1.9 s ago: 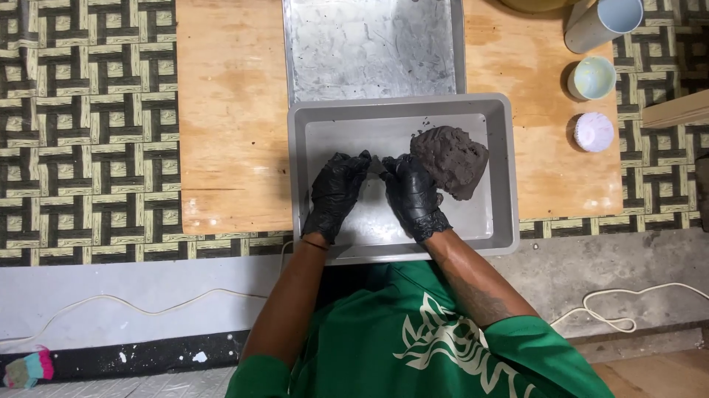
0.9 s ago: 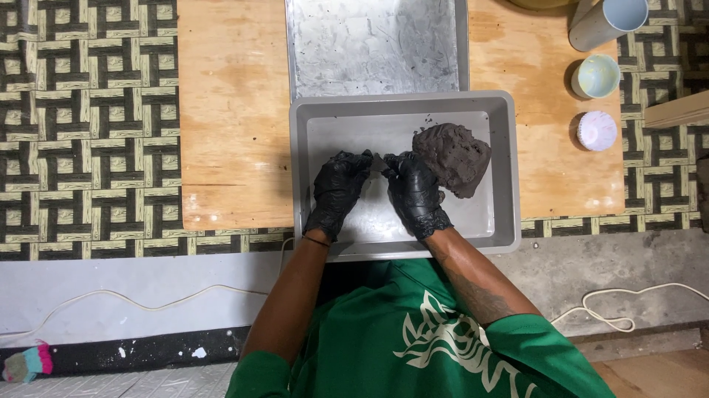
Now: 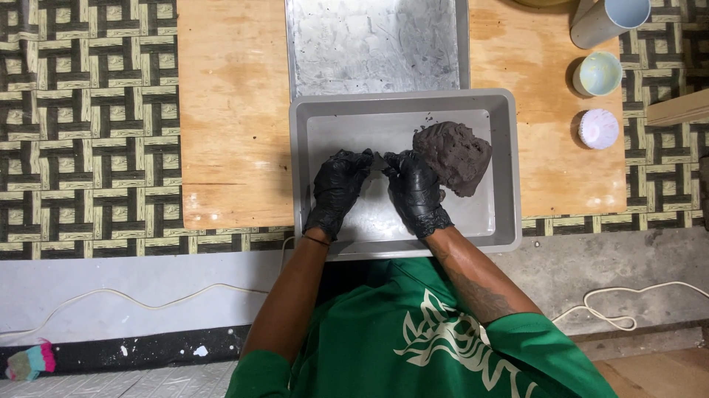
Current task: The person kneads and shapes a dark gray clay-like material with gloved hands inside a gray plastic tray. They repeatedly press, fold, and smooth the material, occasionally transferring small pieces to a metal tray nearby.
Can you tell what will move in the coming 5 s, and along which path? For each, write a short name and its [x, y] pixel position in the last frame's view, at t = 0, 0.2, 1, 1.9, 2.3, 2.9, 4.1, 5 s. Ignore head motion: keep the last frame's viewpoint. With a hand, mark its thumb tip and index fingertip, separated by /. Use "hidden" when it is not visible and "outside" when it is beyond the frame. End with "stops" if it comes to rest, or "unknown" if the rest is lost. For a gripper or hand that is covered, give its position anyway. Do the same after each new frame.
small triangular metal cutter: [378, 165] [378, 165] [377, 164] [377, 164] [378, 163] [378, 163] [386, 199] [386, 199]
left hand: [370, 167]/[370, 158] [371, 167]/[370, 158] [370, 167]/[370, 157] [375, 164]/[370, 155] [376, 164]/[369, 154] [379, 161]/[367, 150] [354, 187]/[350, 174] [370, 198]/[352, 174]

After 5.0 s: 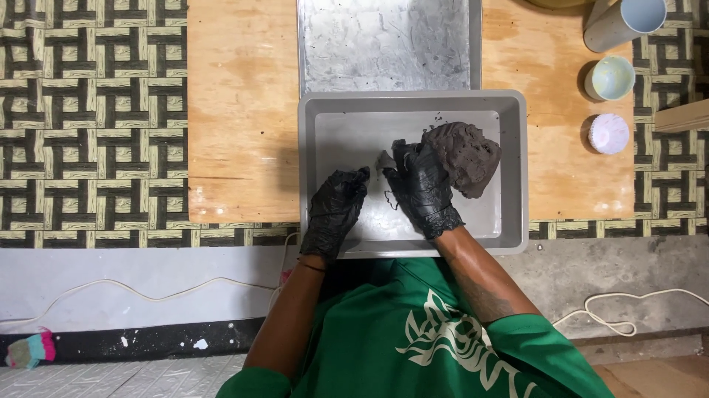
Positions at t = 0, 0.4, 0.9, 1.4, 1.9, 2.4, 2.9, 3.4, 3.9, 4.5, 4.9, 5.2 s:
small triangular dark clay piece: [384, 160] [386, 161] [383, 160] [384, 160] [384, 158] [383, 157] [386, 143] outside outside outside stops
left hand: [376, 197]/[359, 172] [377, 194]/[360, 171] [375, 194]/[354, 174] [377, 194]/[360, 172] [376, 193]/[361, 174] [375, 192]/[362, 175] [373, 187]/[360, 176] [364, 181]/[367, 166] [363, 166]/[372, 150] [362, 174]/[373, 156] stops
right hand: [385, 172]/[392, 157] [386, 180]/[398, 145] [389, 175]/[389, 155] [386, 174]/[388, 155] [382, 170]/[385, 155] [382, 170]/[386, 157] [384, 143]/[390, 138] outside outside outside outside outside

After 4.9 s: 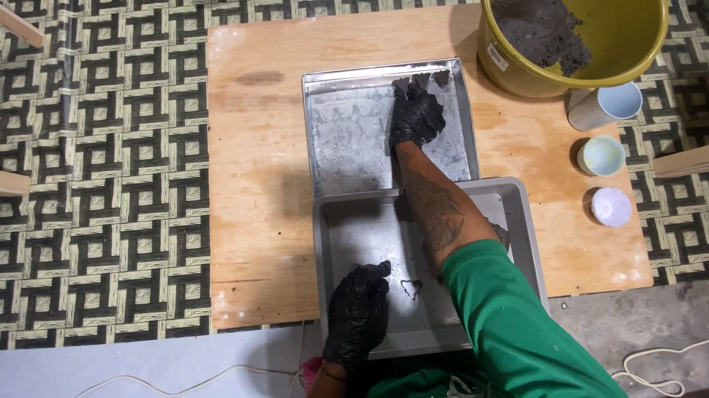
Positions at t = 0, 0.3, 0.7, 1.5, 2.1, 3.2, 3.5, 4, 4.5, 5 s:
left hand: [379, 284]/[390, 267] [381, 285]/[390, 266] [382, 283]/[390, 265] [384, 284]/[393, 269] [383, 283]/[392, 267] [383, 284]/[393, 268] [383, 284]/[393, 267] [383, 286]/[392, 269] [385, 287]/[392, 271] [403, 297]/[401, 282]
right hand: [394, 81]/[407, 89] [395, 82]/[406, 90] [394, 80]/[404, 93] [407, 88]/[418, 93] [422, 81]/[428, 80] [403, 92]/[408, 93] [399, 88]/[404, 89] [397, 90]/[403, 90] [405, 110]/[405, 120] [498, 205]/[501, 208]

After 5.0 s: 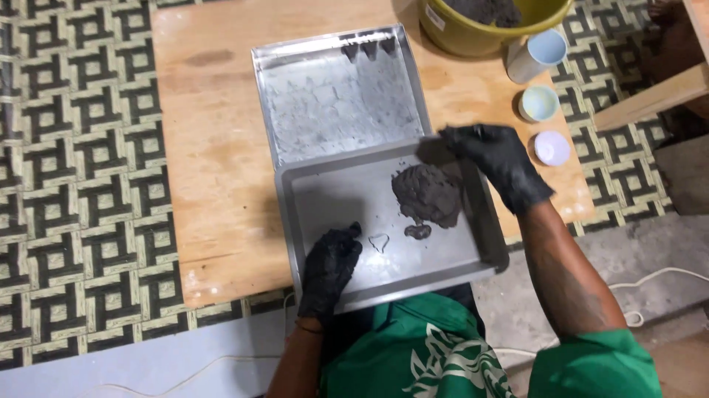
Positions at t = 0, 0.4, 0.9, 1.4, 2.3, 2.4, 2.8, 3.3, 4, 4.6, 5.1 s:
small triangular metal cutter: [379, 242] [379, 242] [379, 242] [366, 235] stops
small scrap of dark clay: [418, 231] [418, 231] [401, 231] [412, 245] [413, 245] [414, 247] [405, 245] [408, 245] hidden hidden [406, 220]
left hand: [361, 245]/[358, 233] [365, 242]/[354, 223] [384, 257]/[363, 221] [376, 244]/[364, 221] [373, 242]/[362, 219] [374, 242]/[363, 219] [373, 241]/[363, 218] [375, 239]/[363, 218] [372, 242]/[364, 218] [372, 240]/[366, 216] [370, 230]/[361, 214]
right hand: [435, 139]/[439, 144] [415, 234]/[414, 213] [396, 234]/[400, 230] [414, 238]/[400, 230] [417, 209]/[423, 238] [420, 210]/[426, 240] [406, 208]/[393, 212] [411, 199]/[385, 216] [416, 202]/[404, 193] [415, 199]/[405, 208] [397, 207]/[400, 196]

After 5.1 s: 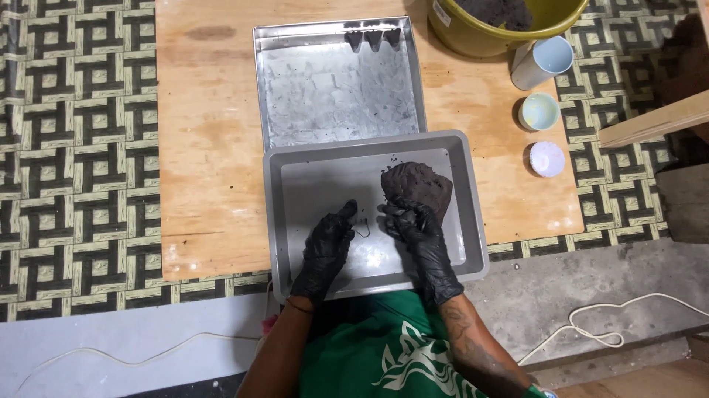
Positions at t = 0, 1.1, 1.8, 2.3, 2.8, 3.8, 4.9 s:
small scrap of dark clay: [394, 218] [385, 223] [380, 222] [374, 220] [372, 220] [369, 222] [366, 221]
left hand: [360, 226]/[353, 210] [366, 229]/[364, 219] [366, 227]/[357, 213] [367, 231]/[360, 223] [366, 233]/[361, 222] [367, 228]/[353, 216] [367, 228]/[346, 214]
right hand: [386, 204]/[390, 193] [373, 211]/[377, 206] [377, 225]/[381, 215] [369, 226]/[371, 217] [371, 226]/[369, 218] [383, 239]/[380, 227] [365, 240]/[380, 229]

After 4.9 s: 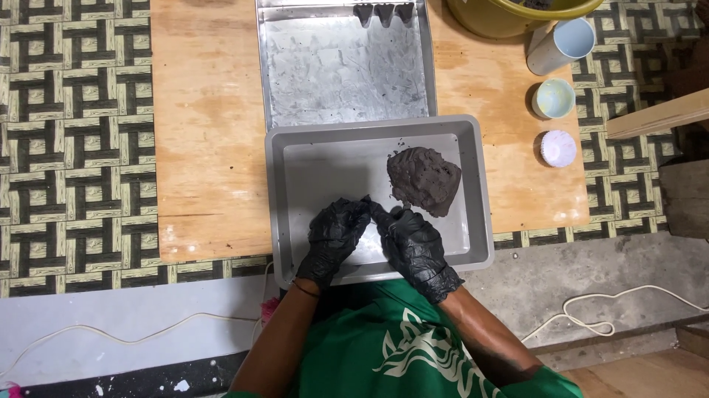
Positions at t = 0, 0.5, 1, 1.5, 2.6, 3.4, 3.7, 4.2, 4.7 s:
left hand: [372, 213]/[350, 199] [376, 217]/[365, 204] [372, 219]/[366, 208] [361, 220]/[362, 216] [384, 223]/[381, 205] [380, 223]/[375, 204] [380, 222]/[379, 201] [384, 223]/[377, 199] [380, 229]/[372, 210]
right hand: [371, 226]/[386, 216] [383, 220]/[388, 208] [389, 231]/[388, 215] [385, 208]/[386, 198] [391, 209]/[391, 202] [386, 209]/[387, 204] [383, 212]/[385, 204] [388, 220]/[401, 216] [394, 208]/[394, 219]

